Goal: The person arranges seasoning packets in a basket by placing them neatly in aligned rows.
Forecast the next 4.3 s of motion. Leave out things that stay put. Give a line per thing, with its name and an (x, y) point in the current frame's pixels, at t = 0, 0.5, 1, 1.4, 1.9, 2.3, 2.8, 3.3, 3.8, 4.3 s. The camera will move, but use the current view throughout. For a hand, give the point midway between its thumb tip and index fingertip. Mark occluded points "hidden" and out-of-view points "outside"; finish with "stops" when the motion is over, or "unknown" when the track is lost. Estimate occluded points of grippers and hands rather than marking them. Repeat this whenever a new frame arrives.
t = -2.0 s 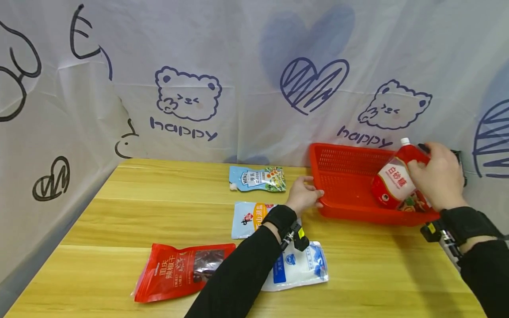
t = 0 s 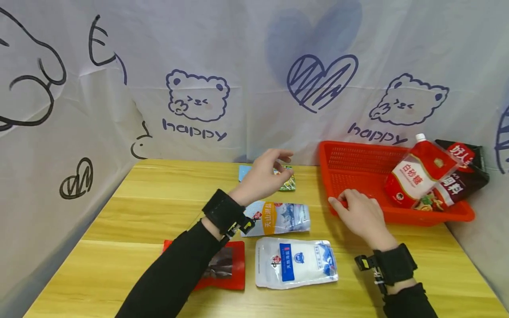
red dried chili packet: (219, 266) (219, 266) (219, 266) (203, 264) (219, 243) (242, 208) (258, 184) (258, 188) (266, 195) (268, 195)
left hand: (289, 163) (241, 192) (221, 242) (219, 254) (231, 230) (246, 198) (256, 176) (263, 183) (274, 194) (277, 197)
right hand: (329, 200) (326, 196) (327, 197) (327, 196) (327, 196) (328, 196) (328, 197) (322, 179) (295, 186) (291, 191)

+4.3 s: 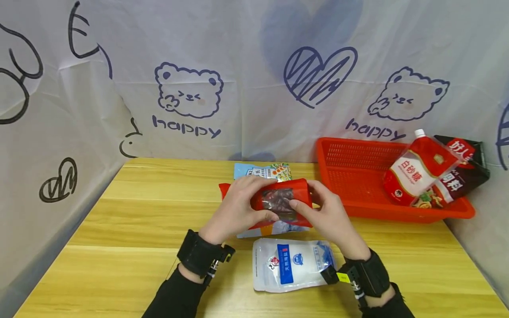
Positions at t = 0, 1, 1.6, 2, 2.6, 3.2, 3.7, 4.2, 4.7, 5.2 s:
red dried chili packet: (269, 202) (272, 187) (270, 188) (272, 193) (274, 200) (274, 194) (274, 179) (271, 182) (269, 183) (279, 201)
left hand: (274, 198) (240, 165) (245, 169) (250, 173) (258, 180) (252, 172) (247, 167) (259, 174) (259, 177) (269, 189)
right hand: (289, 191) (301, 182) (300, 182) (298, 183) (283, 203) (289, 197) (293, 188) (288, 191) (291, 187) (292, 186)

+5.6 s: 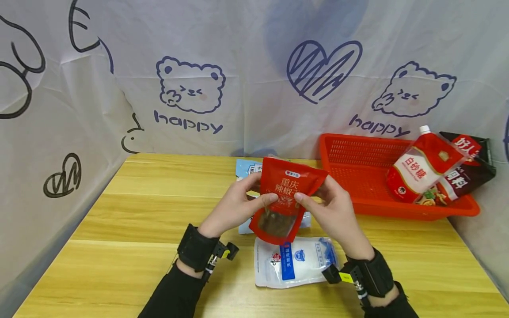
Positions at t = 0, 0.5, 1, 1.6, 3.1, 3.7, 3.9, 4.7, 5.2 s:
red dried chili packet: (285, 198) (293, 185) (295, 189) (302, 193) (402, 160) (397, 165) (397, 165) (402, 162) (402, 162)
left hand: (273, 186) (274, 191) (275, 193) (284, 195) (340, 199) stops
right hand: (296, 184) (306, 177) (315, 174) (321, 177) (411, 142) (399, 149) (398, 151) (374, 179) (355, 199)

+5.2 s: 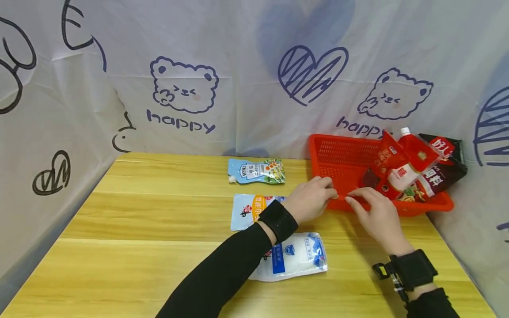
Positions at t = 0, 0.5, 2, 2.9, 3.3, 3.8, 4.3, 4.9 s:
white and blue sea salt packet: (289, 256) (289, 256) (289, 257) (278, 247) (267, 230) (257, 214) (258, 204) (269, 194)
left hand: (328, 198) (313, 198) (294, 247) (284, 241) (275, 226) (265, 205) (265, 195) (254, 174)
right hand: (342, 196) (341, 195) (341, 195) (334, 180) (319, 175) (286, 187) (274, 193) (283, 185)

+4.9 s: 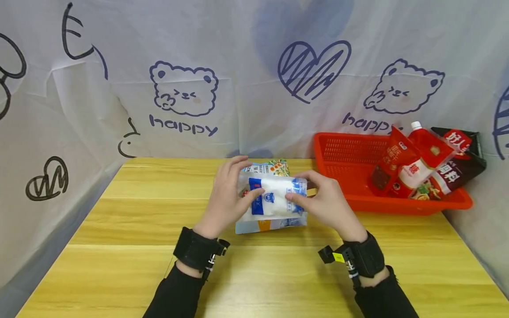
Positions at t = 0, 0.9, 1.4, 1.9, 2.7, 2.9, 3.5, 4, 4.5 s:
white and blue sea salt packet: (270, 195) (266, 181) (264, 182) (267, 190) (276, 202) (276, 201) (277, 190) (280, 183) (282, 183)
left hand: (256, 176) (257, 181) (254, 181) (261, 190) (268, 197) (267, 192) (258, 177) (274, 191) (264, 191)
right hand: (286, 186) (287, 179) (281, 181) (279, 183) (274, 194) (275, 192) (283, 181) (287, 173) (300, 168)

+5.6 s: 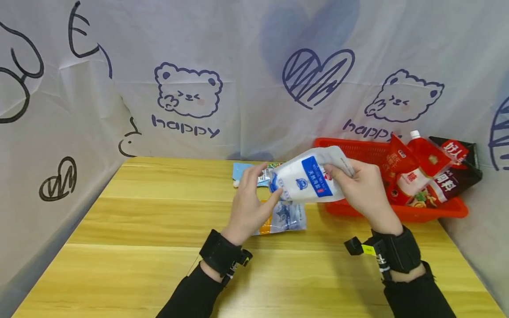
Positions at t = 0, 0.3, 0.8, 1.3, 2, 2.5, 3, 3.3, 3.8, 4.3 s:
white and blue sea salt packet: (311, 177) (343, 154) (366, 153) (370, 169) (367, 172) (366, 170) (370, 167) stops
left hand: (273, 176) (293, 178) (327, 195) (330, 198) (330, 198) (329, 200) (330, 200) (328, 203) (287, 190) (271, 207)
right hand: (320, 164) (352, 142) (370, 140) (370, 156) (366, 160) (366, 146) (343, 193) (338, 199) stops

